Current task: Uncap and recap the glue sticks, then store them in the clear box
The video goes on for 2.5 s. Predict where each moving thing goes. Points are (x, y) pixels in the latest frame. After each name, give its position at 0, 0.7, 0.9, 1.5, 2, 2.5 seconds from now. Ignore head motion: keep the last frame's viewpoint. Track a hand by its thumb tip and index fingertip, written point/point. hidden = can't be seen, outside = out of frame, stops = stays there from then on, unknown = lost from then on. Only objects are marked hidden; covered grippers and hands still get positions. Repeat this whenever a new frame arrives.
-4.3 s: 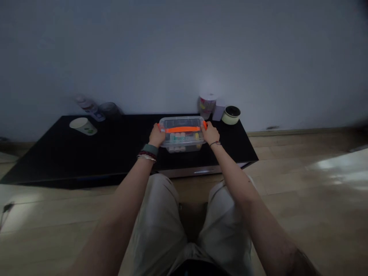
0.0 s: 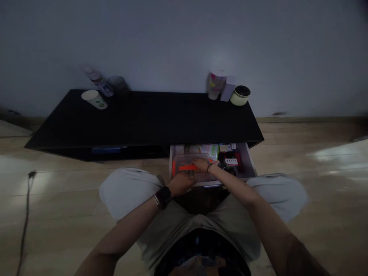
clear plastic box with orange latches: (191, 168) (193, 153) hidden hidden hidden hidden
clear lid with orange handle: (191, 166) (193, 151) hidden hidden hidden hidden
white cabinet drawer: (212, 166) (211, 157) (211, 153) (211, 150) stops
left hand: (191, 189)/(195, 184) (190, 164)/(193, 146) (188, 157)/(191, 141) (181, 146)/(186, 137) (181, 145)/(186, 137) (184, 145)/(189, 139)
right hand: (193, 170)/(191, 164) (197, 162)/(197, 142) (200, 158)/(197, 142) (203, 145)/(198, 141) (203, 145)/(198, 141) (202, 150)/(199, 145)

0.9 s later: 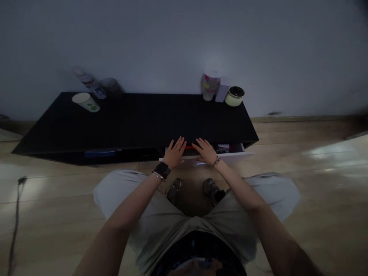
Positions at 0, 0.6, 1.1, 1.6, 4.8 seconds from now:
left hand: (183, 159)/(186, 143) (176, 148)/(181, 139) stops
right hand: (196, 160)/(192, 144) (198, 147)/(193, 143) (198, 146)/(193, 143) (197, 152)/(194, 147) unknown

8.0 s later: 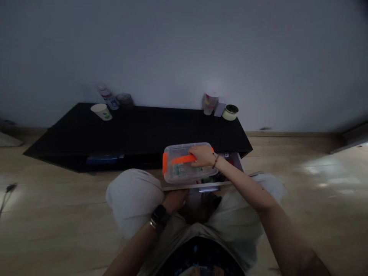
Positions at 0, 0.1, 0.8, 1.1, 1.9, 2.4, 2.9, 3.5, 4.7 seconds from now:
clear plastic box with orange latches: (189, 166) (189, 161) (191, 133) (187, 132) (187, 130) (188, 128) (188, 128) (187, 129) (185, 127)
clear lid with orange handle: (187, 160) (188, 154) (191, 125) (186, 124) (187, 123) (187, 121) (188, 121) (187, 120) (211, 109)
white cabinet drawer: (206, 177) (206, 177) (203, 160) (200, 158) stops
right hand: (189, 164)/(190, 156) (190, 159)/(190, 151) (192, 129)/(192, 124) (189, 127)/(186, 123) (211, 124)/(208, 130) (186, 126)/(188, 123) (187, 124)/(191, 123) (187, 124)/(190, 123) (215, 107)/(217, 110)

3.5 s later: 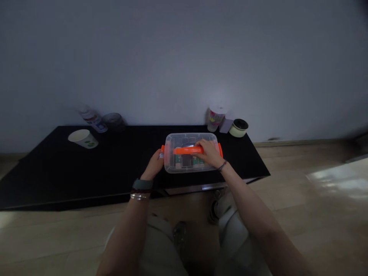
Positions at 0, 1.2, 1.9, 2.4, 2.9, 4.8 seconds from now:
clear plastic box with orange latches: (191, 156) (188, 154) (179, 149) (180, 146) (180, 145) (160, 142)
clear lid with orange handle: (191, 151) (222, 135) (233, 154) stops
green and white glue stick: hidden (197, 156) (197, 156) hidden hidden (188, 163)
left hand: (166, 153)/(167, 155) (165, 154)/(164, 156) (144, 150)/(140, 146) (160, 152)/(161, 144) (172, 160)/(173, 151) (159, 138)/(167, 137)
right hand: (191, 152)/(194, 149) (225, 129)/(226, 131) (229, 152)/(233, 149) (174, 152)/(172, 149) (160, 154)/(160, 151) (190, 168)/(194, 166)

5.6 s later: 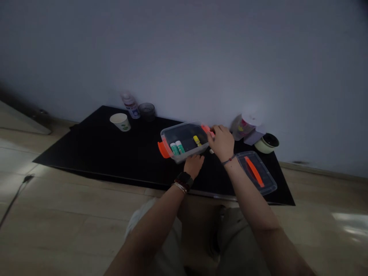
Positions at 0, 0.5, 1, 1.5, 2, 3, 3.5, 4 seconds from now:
green and white glue stick: (222, 160) (229, 155) stops
yellow glue stick: (197, 141) (199, 135) (200, 129) (207, 161) (198, 158) (217, 163) (220, 163) (220, 163)
yellow glue stick with white end: (211, 152) (211, 152) (211, 152) (211, 152) (211, 152) (204, 162) (206, 159) (212, 157)
left hand: (201, 163)/(203, 160) (202, 164)/(204, 161) (200, 165)/(200, 157) (202, 156)/(205, 156) (197, 152)/(201, 153) (206, 170)/(205, 165) (205, 168)/(207, 162) unknown

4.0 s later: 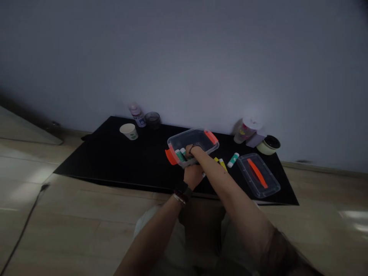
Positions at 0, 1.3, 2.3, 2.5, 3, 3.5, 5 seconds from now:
green and white glue stick: (185, 153) (212, 164) (224, 202) (258, 175) (228, 168) (231, 165) (231, 165)
right hand: (182, 151)/(188, 153) (212, 168)/(209, 172) (238, 203)/(239, 196) (259, 183)/(260, 177) (230, 172)/(234, 170) (214, 163)/(216, 160) unknown

